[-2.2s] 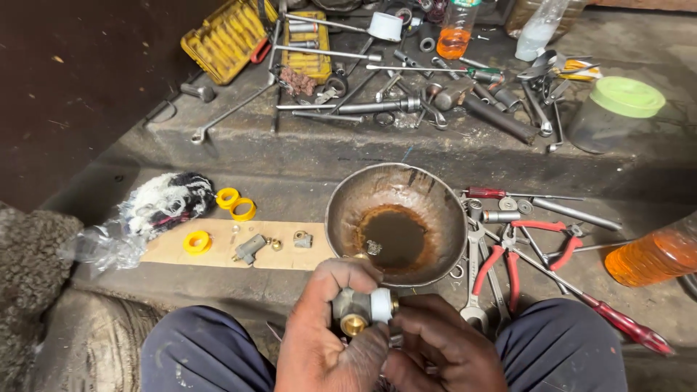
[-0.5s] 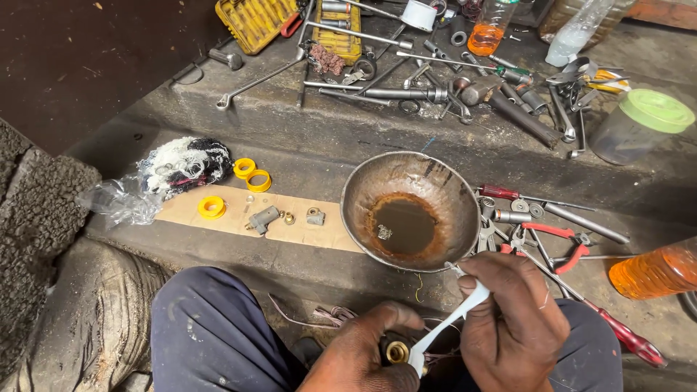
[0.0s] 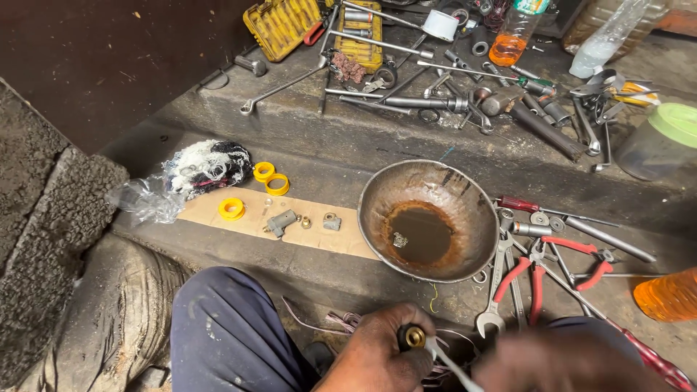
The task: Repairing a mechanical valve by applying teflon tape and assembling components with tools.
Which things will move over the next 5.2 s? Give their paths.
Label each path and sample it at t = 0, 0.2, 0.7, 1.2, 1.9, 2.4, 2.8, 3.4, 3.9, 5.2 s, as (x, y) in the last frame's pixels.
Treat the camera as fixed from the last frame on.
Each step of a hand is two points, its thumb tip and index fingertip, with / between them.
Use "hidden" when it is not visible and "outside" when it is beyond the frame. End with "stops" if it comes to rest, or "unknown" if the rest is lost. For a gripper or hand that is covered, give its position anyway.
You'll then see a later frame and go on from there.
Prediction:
metal valve body with brass ports: (411, 338) (409, 326) (432, 312) (426, 296) (468, 330) (440, 321) (426, 339) (429, 335) (428, 311) (430, 309)
white teflon tape strip: (452, 366) (452, 350) (452, 318) (456, 325) (474, 328) (467, 324) (451, 333) (459, 338) (443, 311) (458, 315)
left hand: (431, 361)/(433, 347) (429, 348)/(431, 326) (442, 331)/(455, 296) (446, 317)/(449, 278) (474, 360)/(493, 313) (471, 335)/(461, 289) (428, 338)/(434, 314) (440, 351)/(452, 328) (430, 332)/(454, 306) (452, 318)/(451, 293)

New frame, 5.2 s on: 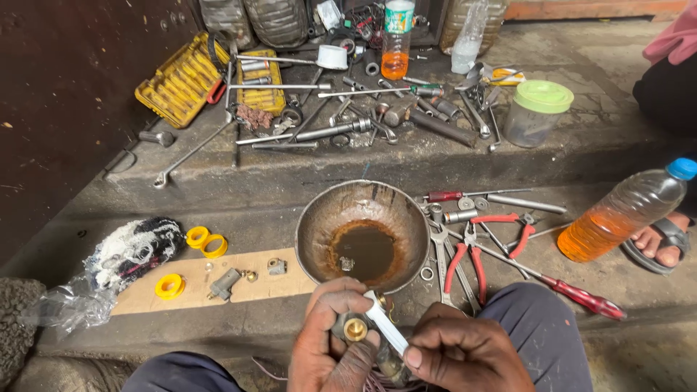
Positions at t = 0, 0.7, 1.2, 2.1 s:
metal valve body with brass ports: (354, 330) (363, 332) (364, 343) (312, 387)
white teflon tape strip: (387, 326) (383, 319) (384, 334) outside
left hand: (376, 332)/(368, 309) (379, 330)/(368, 306) (366, 325)/(370, 319) outside/(336, 360)
right hand: (411, 350)/(412, 359) (392, 343)/(404, 347) (392, 334)/(397, 331) outside/(345, 382)

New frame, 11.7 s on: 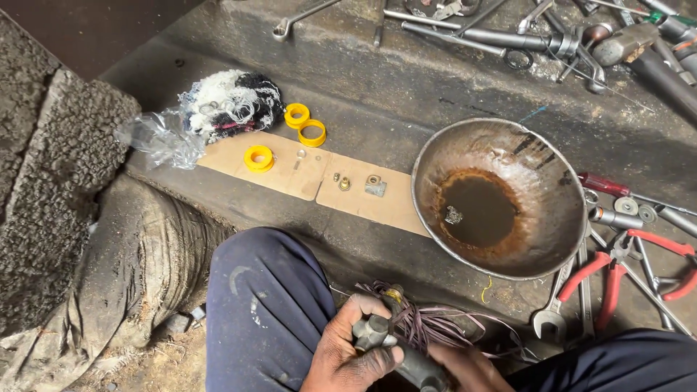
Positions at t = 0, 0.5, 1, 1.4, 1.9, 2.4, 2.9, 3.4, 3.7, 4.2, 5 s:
metal valve body with brass ports: (374, 332) (369, 345) (371, 334) (367, 327) (366, 321) (374, 344) (375, 334) (408, 373) (419, 363) (412, 380) (414, 375)
white teflon tape strip: (390, 341) (385, 357) (388, 345) (382, 336) (382, 350) (385, 339) (394, 335) (424, 359) (427, 362) (434, 367) (437, 371)
grey cylindrical valve housing: (419, 368) (418, 365) (416, 362) (414, 359) (419, 351) (419, 346) (426, 339) (440, 370) (455, 378) (456, 381) (454, 384)
left hand: (397, 352)/(387, 323) (404, 371)/(385, 333) (412, 373)/(390, 323) (403, 345)/(384, 319) (377, 329)/(380, 324) (380, 309)/(390, 313) (383, 307)/(392, 314) (428, 323)/(424, 338) (432, 354)/(425, 345) (436, 328)/(434, 345) (417, 318)/(422, 344)

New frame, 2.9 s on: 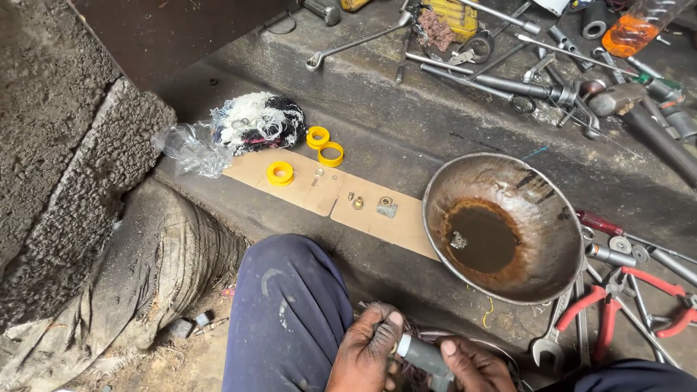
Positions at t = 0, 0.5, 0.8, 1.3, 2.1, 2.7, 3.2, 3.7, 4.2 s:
metal valve body with brass ports: (387, 343) (416, 382) (430, 369) (422, 386) (421, 385) (443, 388) (437, 381) outside (448, 378)
white teflon tape strip: (404, 345) (431, 370) (435, 372) (443, 375) (444, 383) outside (455, 376) outside outside
grey cylindrical valve housing: (429, 359) (445, 385) outside outside outside outside outside outside outside
left hand: (396, 317)/(403, 326) (438, 334)/(431, 351) (443, 360)/(436, 353) (448, 337)/(443, 355) (427, 330)/(430, 357) (445, 359)/(443, 353) (445, 338)/(450, 362) outside/(462, 375) (459, 374)/(463, 363)
right hand: (447, 346)/(436, 343) (434, 386)/(444, 349) (449, 366)/(443, 348) outside/(476, 364) outside/(465, 367) (462, 379)/(473, 349) outside/(481, 357) outside/(461, 390) outside/(461, 364)

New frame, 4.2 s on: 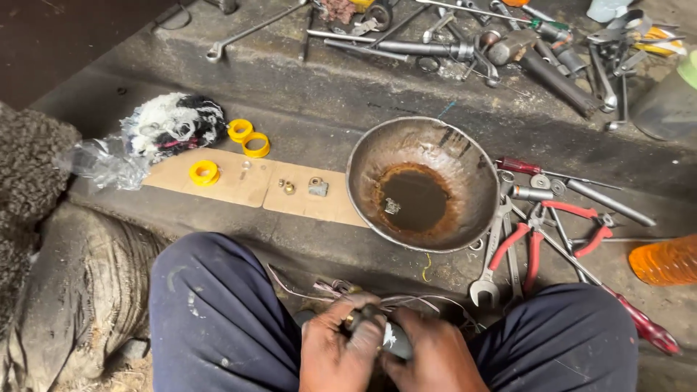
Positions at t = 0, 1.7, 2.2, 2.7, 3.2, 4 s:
metal valve body with brass ports: (365, 322) hidden hidden hidden (433, 336) (393, 330)
white teflon tape strip: (389, 335) hidden hidden hidden hidden (412, 367)
grey cylindrical valve housing: (401, 343) hidden (444, 336) (441, 355) (452, 366) (418, 363)

